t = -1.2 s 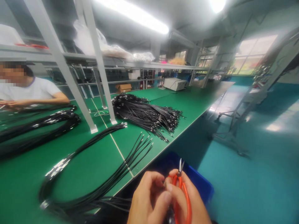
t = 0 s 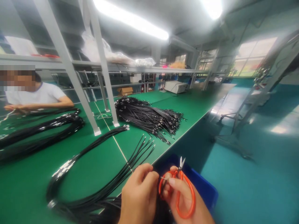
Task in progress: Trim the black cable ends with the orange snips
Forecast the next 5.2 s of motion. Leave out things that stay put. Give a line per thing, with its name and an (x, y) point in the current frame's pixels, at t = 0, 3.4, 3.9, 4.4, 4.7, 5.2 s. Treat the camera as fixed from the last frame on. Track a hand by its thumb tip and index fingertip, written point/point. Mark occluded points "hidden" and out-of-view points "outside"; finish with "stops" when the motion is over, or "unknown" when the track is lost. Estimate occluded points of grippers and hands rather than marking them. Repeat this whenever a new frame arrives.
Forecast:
orange-handled snips: (179, 179) hidden (171, 198) (188, 189) (183, 182) (180, 190)
black cable with stripped end: (161, 179) (157, 179) (161, 180) (168, 184) (170, 188) (164, 182)
left hand: (174, 179)/(181, 181) (178, 182)/(177, 185) (180, 184)/(181, 188) (184, 186)/(188, 191) (186, 188)/(189, 197) (182, 187)/(181, 190)

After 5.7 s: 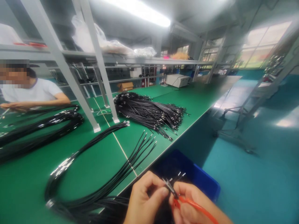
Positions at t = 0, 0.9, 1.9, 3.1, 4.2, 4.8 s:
orange-handled snips: (178, 199) (187, 196) (178, 201) (196, 174) (186, 178) (184, 180)
black cable with stripped end: hidden hidden hidden (167, 155) (171, 184) (169, 184)
left hand: (185, 189)/(184, 194) (185, 187)/(186, 193) (185, 188)/(183, 192) (184, 165)/(186, 161) (191, 187)/(189, 192) (193, 180)/(189, 185)
right hand: (200, 206)/(190, 202) (199, 195)/(195, 187) (202, 204)/(191, 202) (206, 175)/(206, 169) (198, 181)/(198, 177) (193, 182)/(196, 179)

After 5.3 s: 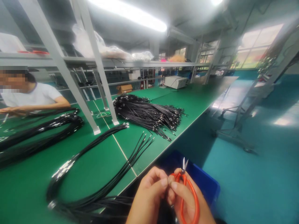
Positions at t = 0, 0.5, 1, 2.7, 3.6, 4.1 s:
orange-handled snips: (183, 179) (180, 177) (179, 174) hidden (188, 195) hidden
black cable with stripped end: (168, 182) (164, 179) (163, 180) (170, 189) (167, 190) (163, 187)
left hand: (188, 179)/(185, 185) (174, 181)/(182, 182) (187, 187)/(181, 194) (184, 190)/(187, 200) (186, 196)/(184, 203) (185, 194)/(181, 195)
right hand: (192, 180)/(193, 178) (190, 178)/(192, 173) (186, 171)/(190, 167) unknown

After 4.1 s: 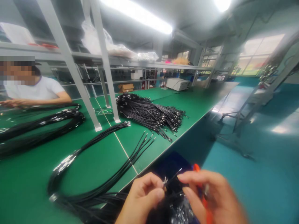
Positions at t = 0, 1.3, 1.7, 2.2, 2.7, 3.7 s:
orange-handled snips: hidden (176, 179) (181, 180) (178, 181) (178, 180) (179, 186)
black cable with stripped end: (164, 184) (162, 181) (164, 180) (163, 180) (163, 179) (162, 177)
left hand: (186, 191)/(182, 193) (180, 174)/(177, 175) (182, 173)/(182, 183) (173, 176)/(180, 175) (174, 176)/(181, 170) (191, 189)/(185, 195)

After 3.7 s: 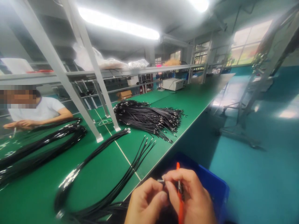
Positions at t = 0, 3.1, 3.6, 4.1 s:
orange-handled snips: (180, 190) hidden (180, 198) (187, 179)
black cable with stripped end: (163, 183) (168, 183) stops
left hand: (192, 192)/(188, 199) (185, 186)/(187, 190) (184, 184)/(186, 190) (189, 190)/(184, 195)

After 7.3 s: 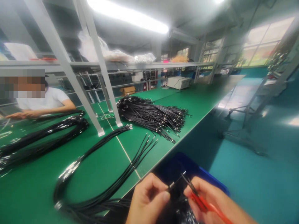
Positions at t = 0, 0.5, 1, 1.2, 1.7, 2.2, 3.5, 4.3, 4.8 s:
orange-handled snips: (198, 197) (201, 186) (204, 177) (198, 177) (203, 181) (204, 180) hidden (186, 177) (187, 173)
black cable with stripped end: hidden hidden (142, 146) (173, 151) (189, 189) (184, 188) (176, 190) (171, 185) (166, 180)
left hand: (188, 193)/(183, 195) (163, 175)/(167, 177) (162, 160)/(163, 155) (195, 161)/(197, 154) (212, 197)/(206, 204) (207, 197)/(204, 200) (199, 184)/(195, 192) (183, 182)/(193, 183) (192, 188)/(189, 197)

